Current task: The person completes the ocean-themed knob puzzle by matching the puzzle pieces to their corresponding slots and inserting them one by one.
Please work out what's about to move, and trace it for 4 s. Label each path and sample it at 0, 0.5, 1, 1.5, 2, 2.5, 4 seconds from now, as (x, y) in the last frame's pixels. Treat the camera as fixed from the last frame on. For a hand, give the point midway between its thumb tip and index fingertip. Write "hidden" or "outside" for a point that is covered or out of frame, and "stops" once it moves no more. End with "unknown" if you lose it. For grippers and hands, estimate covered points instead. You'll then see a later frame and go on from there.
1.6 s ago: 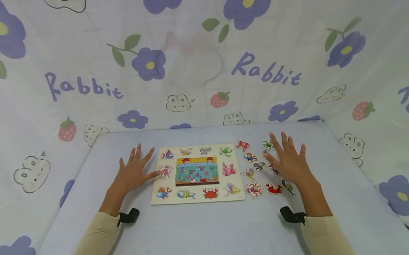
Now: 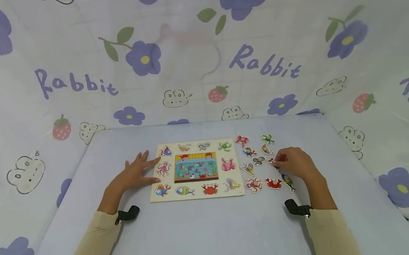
purple and red angelfish puzzle piece: (273, 162) (272, 157) (250, 153) (219, 149) (201, 149) (182, 150) (164, 153)
right hand: (271, 161) (271, 156) (252, 152) (222, 150) (206, 149) (188, 150) (171, 149)

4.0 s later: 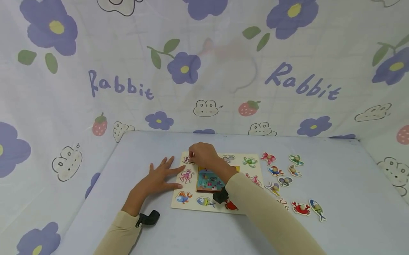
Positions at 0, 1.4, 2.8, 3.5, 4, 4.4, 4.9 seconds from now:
right hand: (195, 157) (212, 161) (296, 191) (309, 201) (310, 201) (312, 200) (309, 195)

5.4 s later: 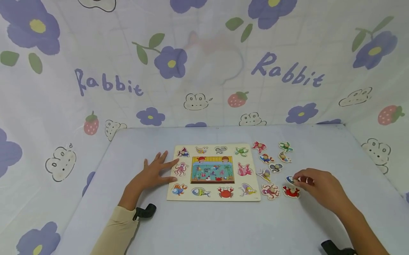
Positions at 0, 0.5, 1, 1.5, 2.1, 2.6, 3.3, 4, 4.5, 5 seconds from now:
blue and yellow striped fish puzzle piece: (293, 181) (283, 180) (263, 178) (239, 180) (214, 182) (200, 189) (199, 191) stops
right hand: (289, 177) (279, 176) (262, 176) (240, 177) (217, 179) (203, 183) (201, 186) (200, 186) (201, 187) (202, 183)

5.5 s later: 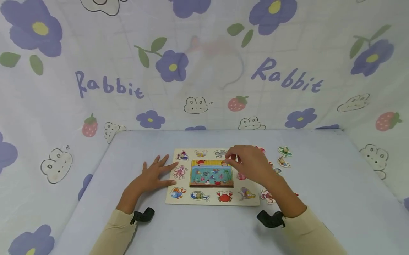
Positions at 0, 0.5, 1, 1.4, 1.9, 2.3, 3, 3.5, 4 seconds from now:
green turtle puzzle piece: (285, 152) (285, 152) (285, 152) (285, 151) (285, 151) (286, 148) (277, 151) (261, 155) (245, 156)
right hand: (228, 159) (259, 141) (275, 143) (280, 147) (281, 149) (283, 146) (274, 149) (261, 153) (248, 154)

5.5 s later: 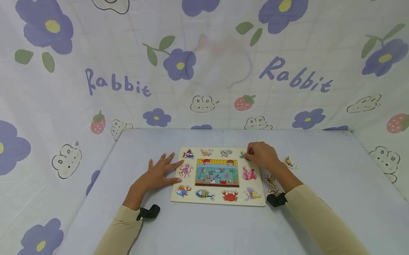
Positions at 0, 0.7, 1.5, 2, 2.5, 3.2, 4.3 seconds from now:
red crab puzzle piece: (296, 197) (296, 197) (296, 197) (296, 197) (296, 197) (283, 188) (239, 187)
right hand: (246, 154) (258, 155) (287, 183) (291, 192) (291, 191) (278, 183) (240, 184)

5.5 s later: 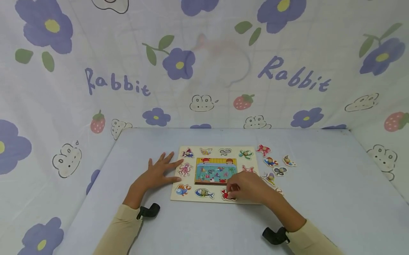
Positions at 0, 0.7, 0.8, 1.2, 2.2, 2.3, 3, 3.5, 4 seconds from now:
right hand: (229, 190) (229, 190) (229, 189) (229, 190) (250, 162) (255, 159) (281, 149) (283, 157) (283, 158)

